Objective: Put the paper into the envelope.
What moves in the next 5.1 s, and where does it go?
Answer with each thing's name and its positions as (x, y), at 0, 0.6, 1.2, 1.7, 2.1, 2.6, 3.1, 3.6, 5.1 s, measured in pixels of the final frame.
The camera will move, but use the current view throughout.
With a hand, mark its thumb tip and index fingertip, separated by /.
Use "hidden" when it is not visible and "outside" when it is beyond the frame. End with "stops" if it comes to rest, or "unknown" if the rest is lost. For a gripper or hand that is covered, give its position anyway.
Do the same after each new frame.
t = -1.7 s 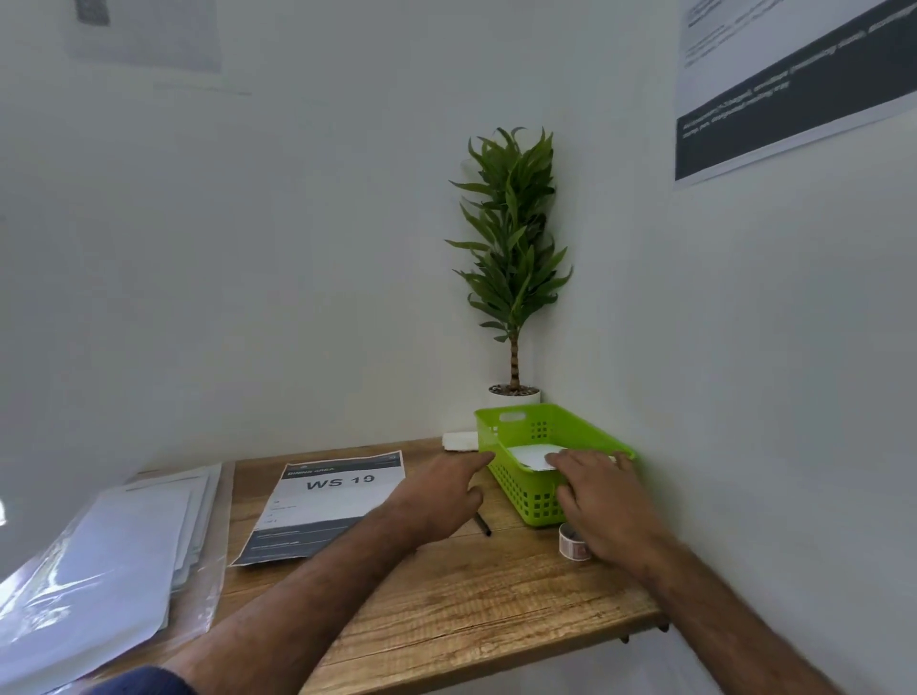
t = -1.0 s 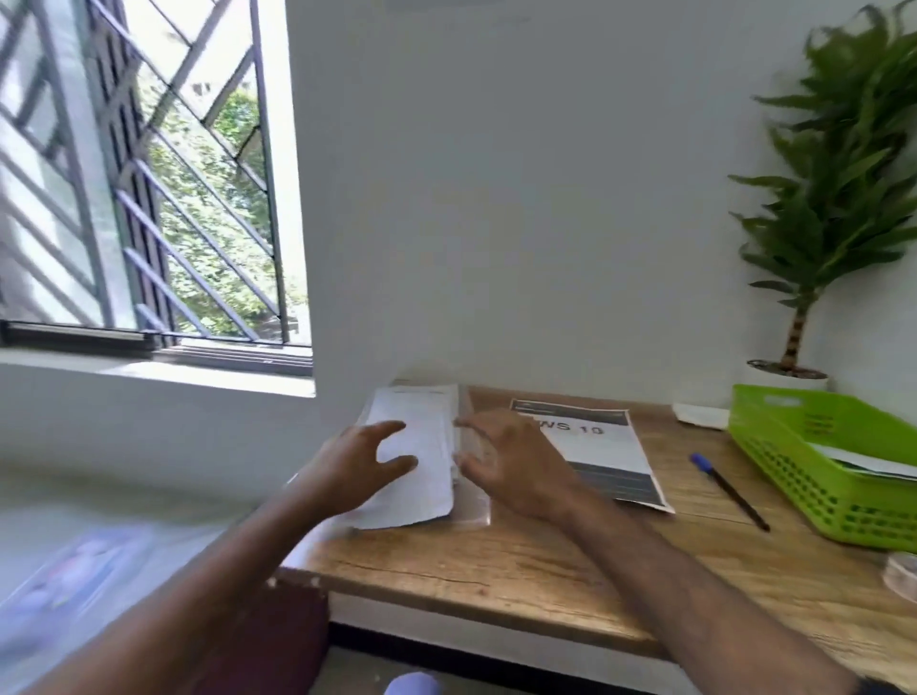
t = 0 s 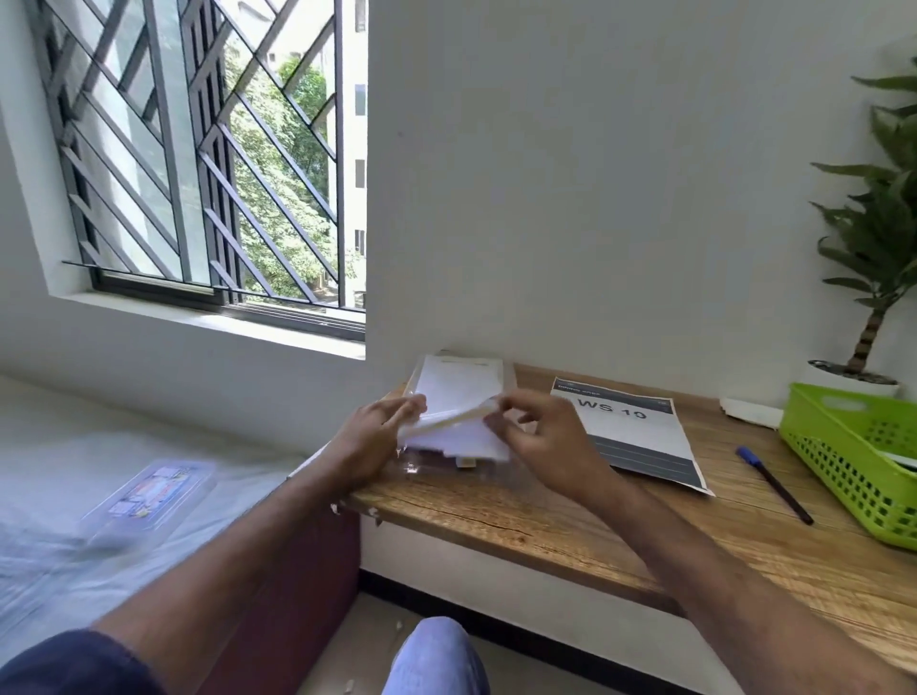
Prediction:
white envelope with yellow flap strip: (456, 401) (570, 308) (556, 365) stops
printed WS 19 paper sheet: (630, 434) (630, 434) (630, 434) (626, 409) (675, 284) (628, 367) (616, 388) (617, 389) (607, 388)
left hand: (423, 396)/(427, 414) (527, 284)/(542, 280) (527, 368)/(523, 371) (580, 396)/(572, 394) (587, 377)/(589, 376) (535, 318)/(575, 351) (555, 362)/(559, 363) (551, 368)/(561, 362) (553, 373)/(553, 358)
right hand: (486, 418)/(484, 421) (671, 273)/(665, 265) (682, 391)/(673, 397) (658, 406)/(666, 411) (750, 285)/(754, 282) (656, 371)/(653, 369) (650, 377)/(645, 373) (654, 376)/(644, 366) (638, 385)/(636, 373)

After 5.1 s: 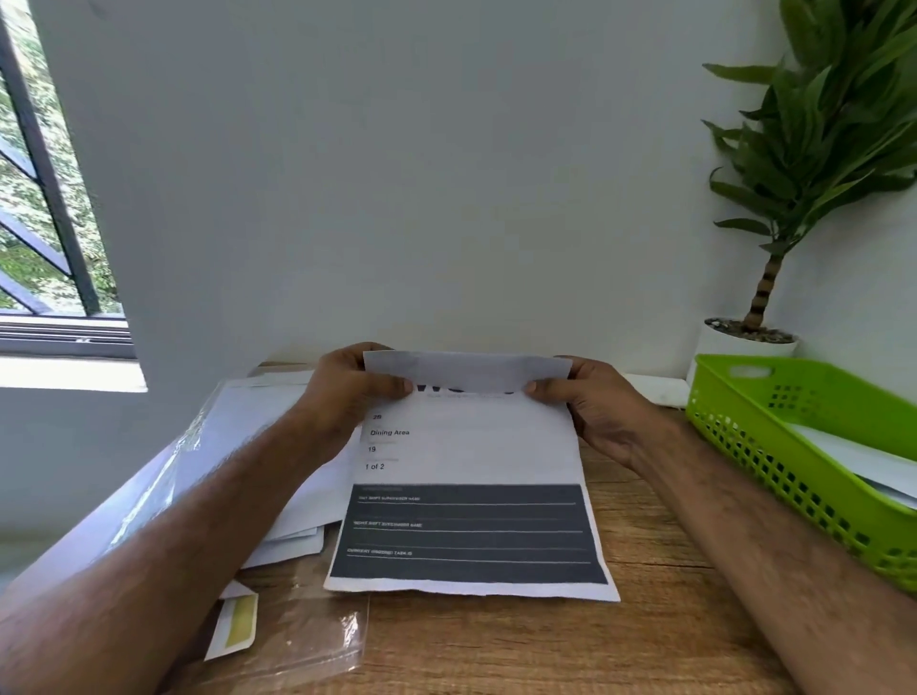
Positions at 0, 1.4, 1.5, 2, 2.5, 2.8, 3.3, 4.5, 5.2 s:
printed WS 19 paper sheet: (470, 470) (480, 445) (479, 445) (462, 434) (474, 415) (471, 419) (465, 402) (471, 385) (473, 362)
left hand: (407, 393)/(405, 371) (422, 393)/(412, 350) (426, 394)/(422, 358) (398, 387)/(402, 361) (381, 372)/(392, 370) (401, 370)/(410, 371) (406, 388)/(409, 358) (406, 394)/(409, 349) (382, 372)/(415, 371)
right hand: (526, 393)/(521, 374) (533, 374)/(533, 363) (532, 373)/(532, 363) (526, 395)/(522, 376) (558, 378)/(547, 374) (533, 373)/(527, 368) (526, 394)/(522, 372) (528, 392)/(525, 365) (538, 382)/(528, 374)

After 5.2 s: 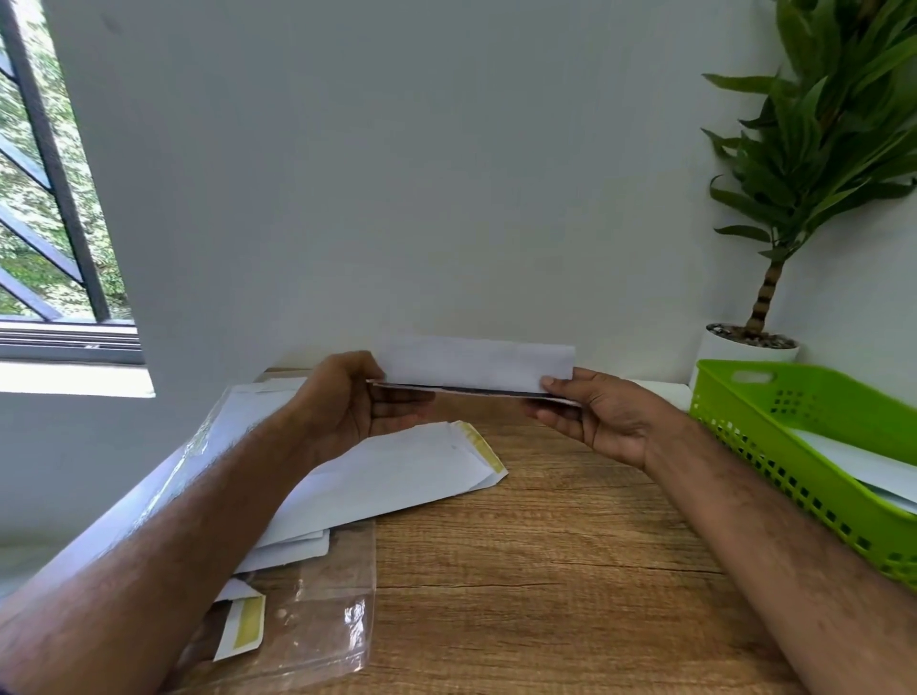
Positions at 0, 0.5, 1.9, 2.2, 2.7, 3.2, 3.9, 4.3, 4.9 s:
white envelope with yellow flap strip: (358, 480) (358, 480) (375, 497) (382, 500) (356, 419) (363, 419) (342, 412) (341, 414) (354, 414)
printed WS 19 paper sheet: (476, 367) (480, 395) (554, 377) (557, 390) (556, 409) (545, 388) (540, 474) (551, 468) (545, 475)
left hand: (386, 377)/(418, 376) (434, 401)/(433, 379) (488, 487)/(458, 394) (462, 486)/(462, 425) (439, 461)/(468, 437) (447, 447)/(443, 434) (441, 403)/(439, 408) (443, 411)/(444, 414) (464, 426)/(460, 432)
right hand: (540, 386)/(531, 379) (548, 391)/(529, 379) (568, 367)/(575, 369) (572, 388)/(576, 385) (569, 393)/(574, 384) (549, 374)/(546, 372) (503, 481)/(495, 476) (515, 466)/(505, 450) (490, 452)/(487, 434)

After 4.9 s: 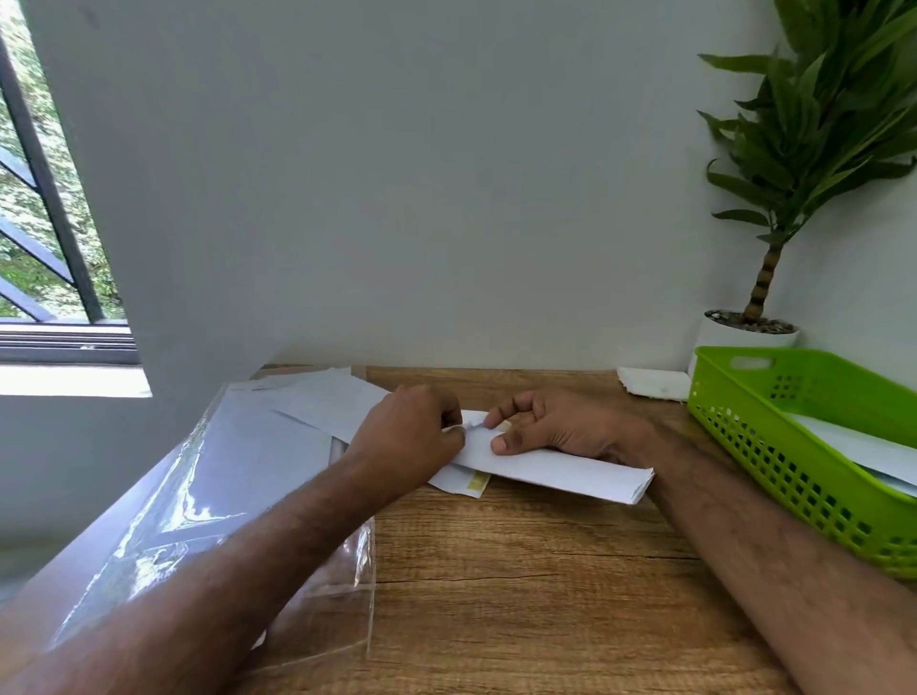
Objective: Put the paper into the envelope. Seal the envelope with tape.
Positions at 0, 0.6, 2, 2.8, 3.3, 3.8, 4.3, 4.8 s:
white envelope with yellow flap strip: (351, 411) (343, 417) (385, 405) (362, 365) (490, 479) (513, 508) stops
printed WS 19 paper sheet: (545, 467) (500, 433) hidden hidden hidden hidden hidden hidden
left hand: (462, 421)/(458, 427) (447, 417)/(445, 421) (502, 409)/(490, 425) (332, 359)/(323, 349) (473, 422)/(437, 404) (572, 440)/(553, 440) outside outside
right hand: (488, 446)/(485, 428) (531, 457)/(521, 429) (479, 412)/(473, 406) (466, 413)/(441, 407) (525, 382)/(518, 380) (697, 465)/(676, 448) outside outside

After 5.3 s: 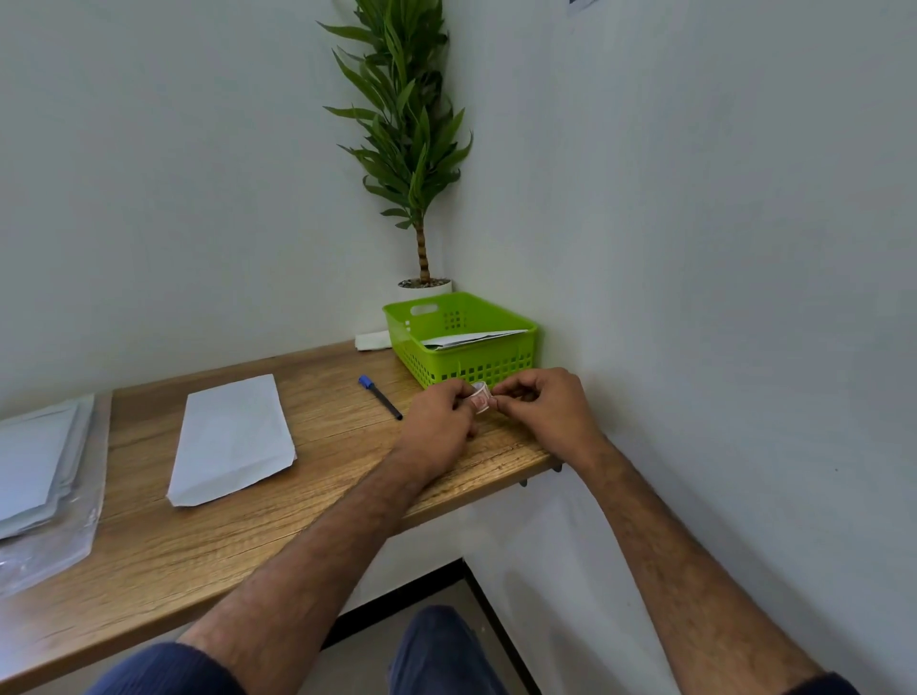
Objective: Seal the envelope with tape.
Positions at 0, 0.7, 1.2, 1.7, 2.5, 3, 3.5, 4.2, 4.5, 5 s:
white envelope with yellow flap strip: (232, 437) (232, 437) (232, 437) (232, 437) (232, 437) (232, 437) (226, 460) (218, 443) (214, 440) (214, 436)
small red-and-white piece of sticker tape: hidden (495, 387) (505, 378) (498, 345) (189, 349) (229, 372) (188, 372) (173, 347) stops
left hand: (478, 395)/(480, 403) (493, 389)/(481, 408) (488, 390)/(484, 403) (467, 369)/(458, 384) (146, 365)/(159, 380) (167, 385)/(174, 382) (169, 408)/(185, 399) (178, 381)/(192, 358) (181, 375)/(195, 348) (185, 373)/(197, 345)
right hand: (490, 400)/(493, 391) (501, 387)/(503, 393) (514, 380)/(510, 381) (495, 343)/(494, 343) (179, 356)/(189, 349) (221, 373)/(232, 360) (182, 373)/(193, 361) (167, 346)/(177, 347) stops

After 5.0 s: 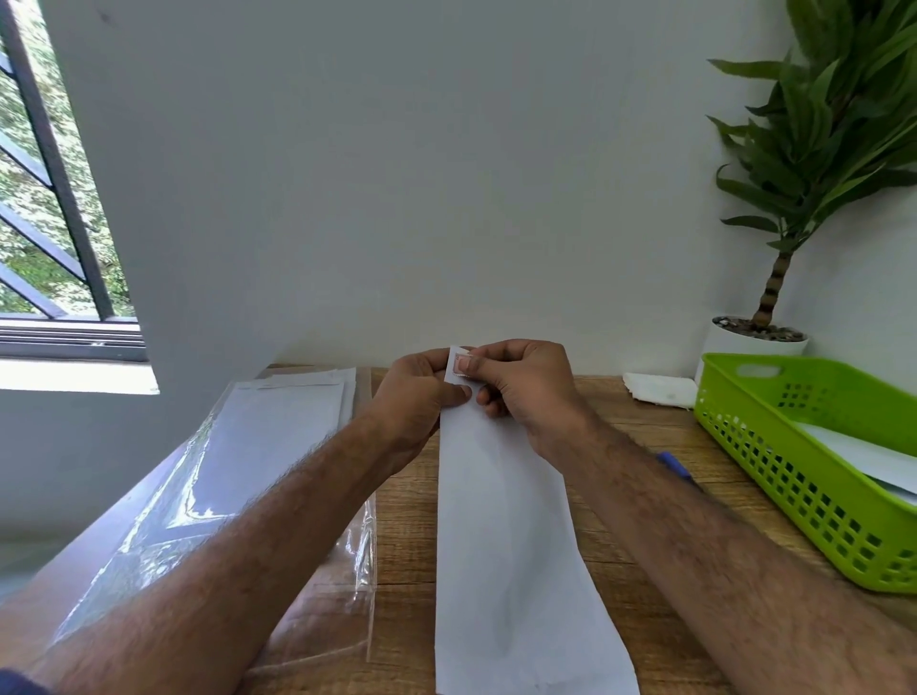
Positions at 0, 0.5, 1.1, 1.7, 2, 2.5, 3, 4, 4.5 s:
white envelope with yellow flap strip: (510, 516) (516, 511) (511, 495) (502, 502) (478, 505) (446, 483) (497, 383) (510, 489) (492, 512)
small red-and-white piece of sticker tape: (463, 364) (466, 357) (463, 343) (453, 351) (439, 361) hidden hidden hidden hidden
left hand: (469, 396)/(489, 364) (475, 390)/(496, 359) (469, 375)/(483, 338) (447, 361)/(464, 342) (436, 366)/(449, 350) (392, 357)/(370, 349) (386, 374)/(388, 374) (449, 369)/(452, 369) (442, 377)/(450, 363)
right hand: (460, 360)/(468, 362) (460, 345)/(486, 337) (473, 321)/(497, 340) (464, 349)/(492, 339) (472, 370)/(485, 342) (463, 390)/(433, 383) (475, 367)/(459, 352) (484, 381)/(476, 374) (492, 379)/(477, 365)

